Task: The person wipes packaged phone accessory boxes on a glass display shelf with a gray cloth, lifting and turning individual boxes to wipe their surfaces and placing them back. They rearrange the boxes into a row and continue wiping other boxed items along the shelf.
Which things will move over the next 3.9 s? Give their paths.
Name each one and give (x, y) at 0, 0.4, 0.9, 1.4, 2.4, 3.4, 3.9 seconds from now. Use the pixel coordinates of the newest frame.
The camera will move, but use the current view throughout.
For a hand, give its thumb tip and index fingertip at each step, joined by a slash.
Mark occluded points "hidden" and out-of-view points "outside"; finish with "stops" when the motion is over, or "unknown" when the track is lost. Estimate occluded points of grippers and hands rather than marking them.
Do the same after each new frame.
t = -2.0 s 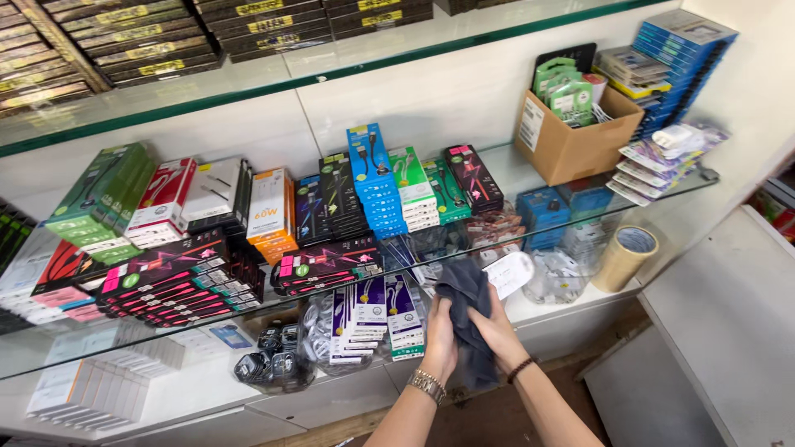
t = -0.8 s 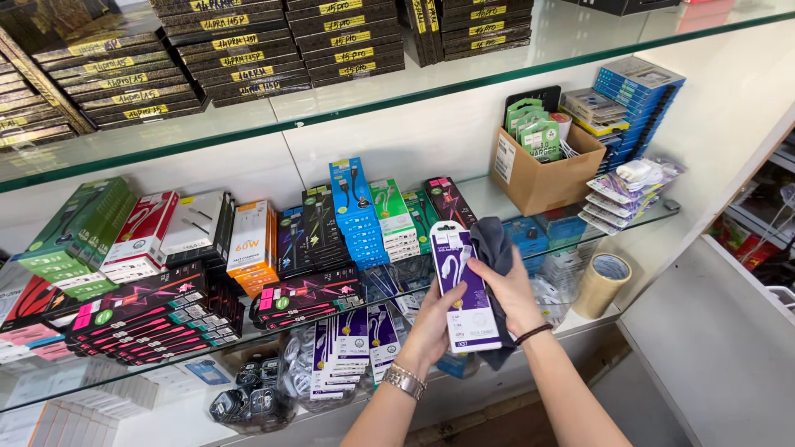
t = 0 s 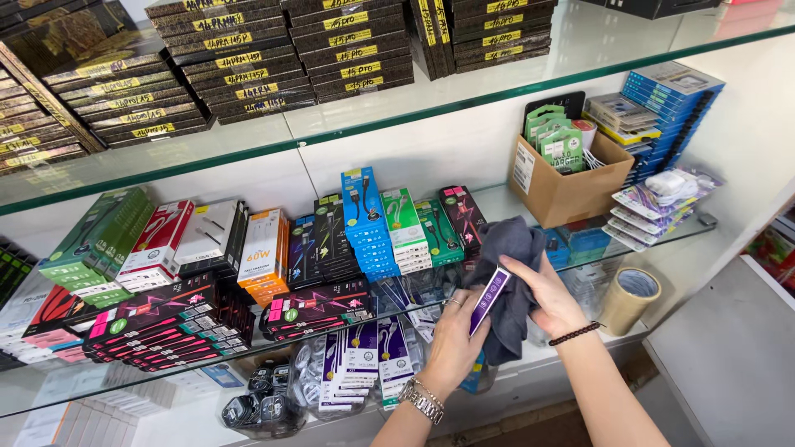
gray cloth: (509, 273) (506, 213) (524, 229) (524, 229) (524, 287) (488, 316) (500, 315)
purple and white cable box: (488, 300) (453, 261) (432, 222) stops
purple and white cable box: (394, 355) (394, 355) (394, 355) (394, 355) (394, 355) (475, 382) (474, 318)
left hand: (487, 320)/(484, 292) (451, 254)/(418, 228) (415, 246)/(411, 229) (426, 255)/(412, 233) (416, 354)/(385, 323) (468, 364)/(457, 354) (475, 342)/(460, 332)
right hand: (505, 263)/(511, 240) (498, 226)/(513, 203) (435, 234)/(439, 213) (466, 222)/(473, 198) (526, 300)/(533, 269) (486, 316)/(509, 301) (510, 272)/(504, 262)

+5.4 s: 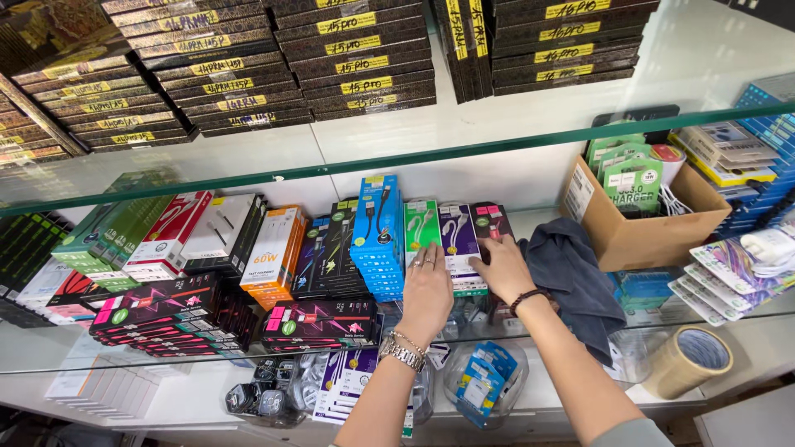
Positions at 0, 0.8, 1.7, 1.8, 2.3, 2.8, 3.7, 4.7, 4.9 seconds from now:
gray cloth: (571, 279) (573, 302) (424, 409) (445, 382) (514, 366) (510, 371) (589, 286) (575, 298) (560, 332)
purple and white cable box: hidden (395, 370) (412, 405) outside (480, 389) (438, 339) (472, 233) (463, 238) (463, 238)
left hand: (447, 270)/(438, 246) (414, 371)/(393, 337) (386, 369)/(432, 374) (407, 373)/(454, 380) (480, 408)/(468, 385) (436, 321)/(426, 294) (447, 234)/(432, 213) (458, 389)/(449, 374) (432, 417)/(430, 362)
right hand: (466, 257)/(473, 236) (591, 291)/(595, 284) (413, 437)/(428, 390) (431, 403)/(457, 364) (524, 341)/(522, 327) (493, 368)/(513, 349) (490, 261)/(493, 228) (577, 297)/(600, 292) (569, 334)/(600, 295)

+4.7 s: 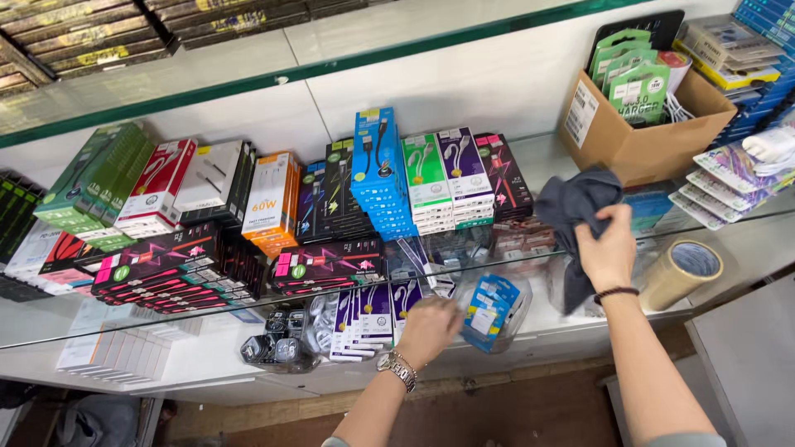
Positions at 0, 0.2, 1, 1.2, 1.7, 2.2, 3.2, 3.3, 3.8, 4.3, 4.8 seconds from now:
gray cloth: (576, 221) (565, 252) (482, 363) (522, 373) (556, 279) (540, 253) (582, 205) (582, 205) (582, 205) (579, 206) (521, 295)
purple and white cable box: (406, 304) (408, 304) (444, 318) (469, 326) (506, 362) (510, 299) (468, 163) (466, 161) stops
left hand: (466, 318)/(457, 306) (442, 347)/(436, 298) (440, 309)/(413, 285) (455, 309)/(456, 290) (506, 328)/(499, 316) (506, 303)/(498, 285) (448, 174)/(438, 154) (451, 193)/(443, 171) (451, 192)/(443, 166) (461, 317)/(452, 319) (434, 358)/(426, 301)
right hand: (578, 221)/(601, 213) (573, 254)/(603, 213) (476, 344)/(478, 312) (494, 334)/(507, 320) (543, 274)/(561, 258) (547, 257)/(542, 239) (472, 179)/(486, 145) (470, 183)/(484, 147) (466, 176)/(487, 149) (572, 225)/(591, 209) (543, 288)/(537, 272)

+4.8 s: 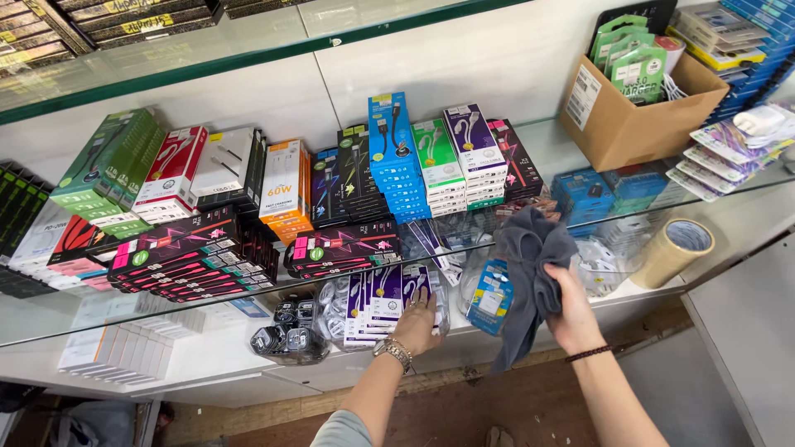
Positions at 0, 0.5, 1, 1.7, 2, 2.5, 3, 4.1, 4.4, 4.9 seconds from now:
gray cloth: (529, 273) (466, 328) (481, 288) (530, 234) (531, 231) (496, 201) (571, 167) (598, 191) (563, 186) (518, 240)
purple and white cable box: (417, 292) (451, 318) (482, 328) (510, 269) (503, 263) (457, 177) (453, 196) (472, 124) stops
left hand: (444, 341)/(434, 287) (474, 356)/(438, 297) (458, 290)/(490, 283) (516, 286)/(510, 266) (498, 243)/(504, 232) (456, 185)/(451, 179) (433, 177)/(418, 168) (461, 160)/(443, 134) (429, 225)/(431, 217) (349, 246)/(330, 263)
right hand: (549, 266)/(542, 252) (459, 315)/(463, 291) (477, 324)/(496, 294) (539, 226)/(532, 217) (535, 230)/(534, 218) (487, 249)/(504, 208) (563, 197)/(588, 158) (519, 147)/(534, 122) (564, 196)/(577, 181) (538, 227)/(548, 216)

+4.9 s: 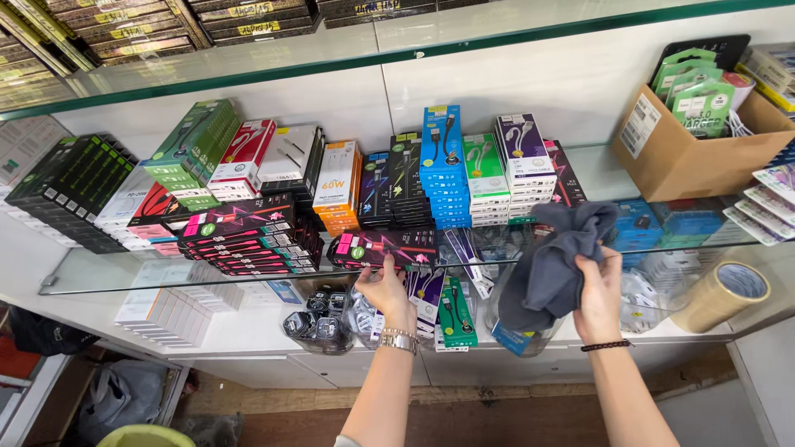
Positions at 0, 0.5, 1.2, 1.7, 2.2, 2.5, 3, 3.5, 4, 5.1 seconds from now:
gray cloth: (559, 263) (497, 293) (521, 313) (600, 301) (662, 224) (662, 224) (629, 227) (545, 243) (470, 280) (527, 273)
black and pink cable box: (383, 248) (475, 261) (503, 236) (523, 223) (585, 154) (555, 175) (566, 167) stops
black and pink cable box: hidden (389, 251) (389, 251) (389, 251) (389, 251) (389, 251) (389, 251) (376, 251) (456, 235) (469, 220)
left hand: (389, 248)/(368, 262) (466, 265)/(484, 258) (489, 241)/(472, 219) (493, 203)/(479, 201) (547, 150)/(526, 125) (538, 186)/(528, 159) (514, 226)/(507, 197) (409, 254)/(338, 277) (440, 264)/(466, 258) (462, 215)/(463, 203)
right hand: (581, 253)/(592, 244) (496, 276)/(510, 244) (525, 277)/(529, 260) (605, 261)/(617, 245) (592, 192)/(592, 162) (546, 202)/(566, 174) (613, 229)/(625, 209) (544, 237)/(576, 216) (455, 280)/(466, 231) (513, 241)/(535, 213)

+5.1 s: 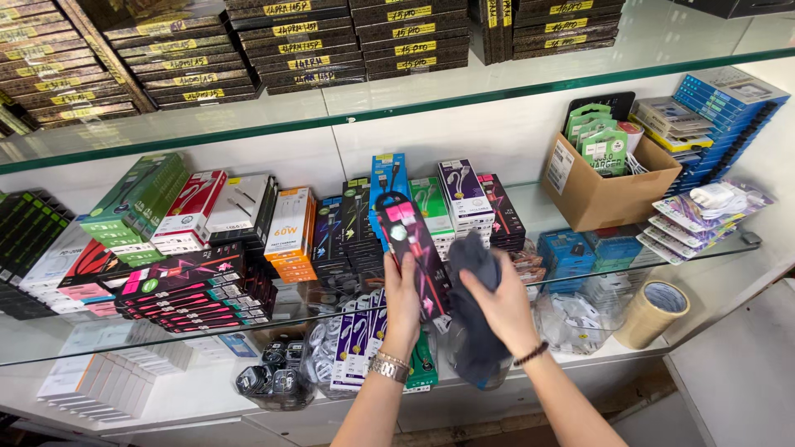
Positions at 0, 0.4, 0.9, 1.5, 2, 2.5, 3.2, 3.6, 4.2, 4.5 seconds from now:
gray cloth: (473, 304) (455, 287) (552, 272) (598, 258) (551, 237) (573, 266) (486, 336) (490, 326) (509, 297) (534, 290)
purple and white cable box: (379, 325) (379, 325) (379, 325) (379, 325) (379, 325) (379, 325) (389, 317) (470, 375) (492, 338) (491, 320)
black and pink cable box: (415, 258) (434, 227) (457, 226) (511, 195) (500, 203) stops
left hand: (410, 253)/(412, 243) (424, 245)/(427, 237) (434, 225)/(433, 218) (481, 210)/(468, 183) (478, 223)/(468, 191) (427, 323)/(424, 319) (406, 333)/(382, 315) (456, 373)/(452, 369) (493, 350)/(488, 331) (487, 306)/(481, 302)
right hand: (458, 275)/(476, 248) (449, 287)/(470, 242) (546, 254)/(576, 231) (516, 218)/(521, 192) (527, 221)/(535, 196) (573, 262)/(591, 248) (511, 321)/(499, 309) (484, 328)/(504, 319) (517, 304)/(526, 282) (526, 293)/(532, 279)

